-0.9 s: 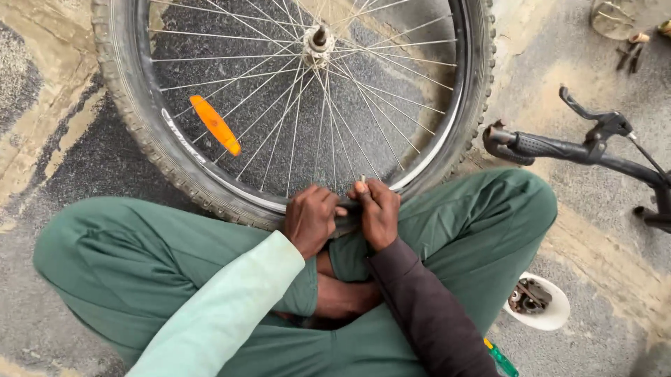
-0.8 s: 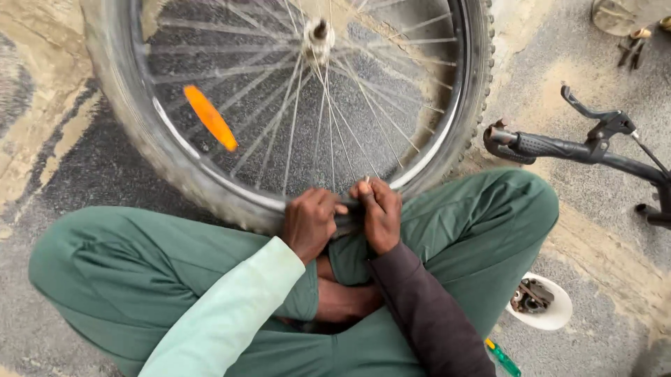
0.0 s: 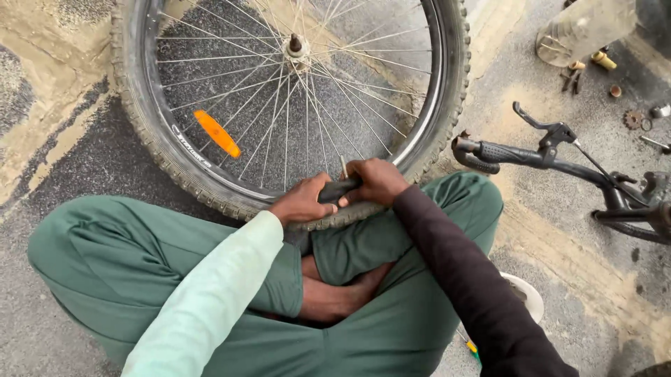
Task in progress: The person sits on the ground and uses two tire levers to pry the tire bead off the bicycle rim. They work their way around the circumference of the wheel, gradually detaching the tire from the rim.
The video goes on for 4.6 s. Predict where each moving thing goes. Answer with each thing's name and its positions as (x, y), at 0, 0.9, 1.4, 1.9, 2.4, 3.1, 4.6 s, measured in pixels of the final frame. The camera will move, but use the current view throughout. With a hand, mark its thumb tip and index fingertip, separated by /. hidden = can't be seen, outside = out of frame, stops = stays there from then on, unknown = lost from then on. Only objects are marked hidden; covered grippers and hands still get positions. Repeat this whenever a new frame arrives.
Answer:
black rubber inner tube: (338, 190) (321, 197) (309, 203) (310, 204) (311, 188) (294, 192) (225, 157)
left hand: (339, 203)/(327, 188) (306, 218)/(303, 188) (302, 219)/(301, 195) (299, 223)/(293, 205) (293, 186)/(295, 183) (283, 201)/(276, 198) (205, 120)/(191, 157)
right hand: (343, 205)/(353, 179) (344, 212)/(347, 177) (326, 211)/(305, 176) (320, 215)/(315, 185) (320, 205)/(320, 176) (290, 194)/(300, 186) (230, 171)/(235, 175)

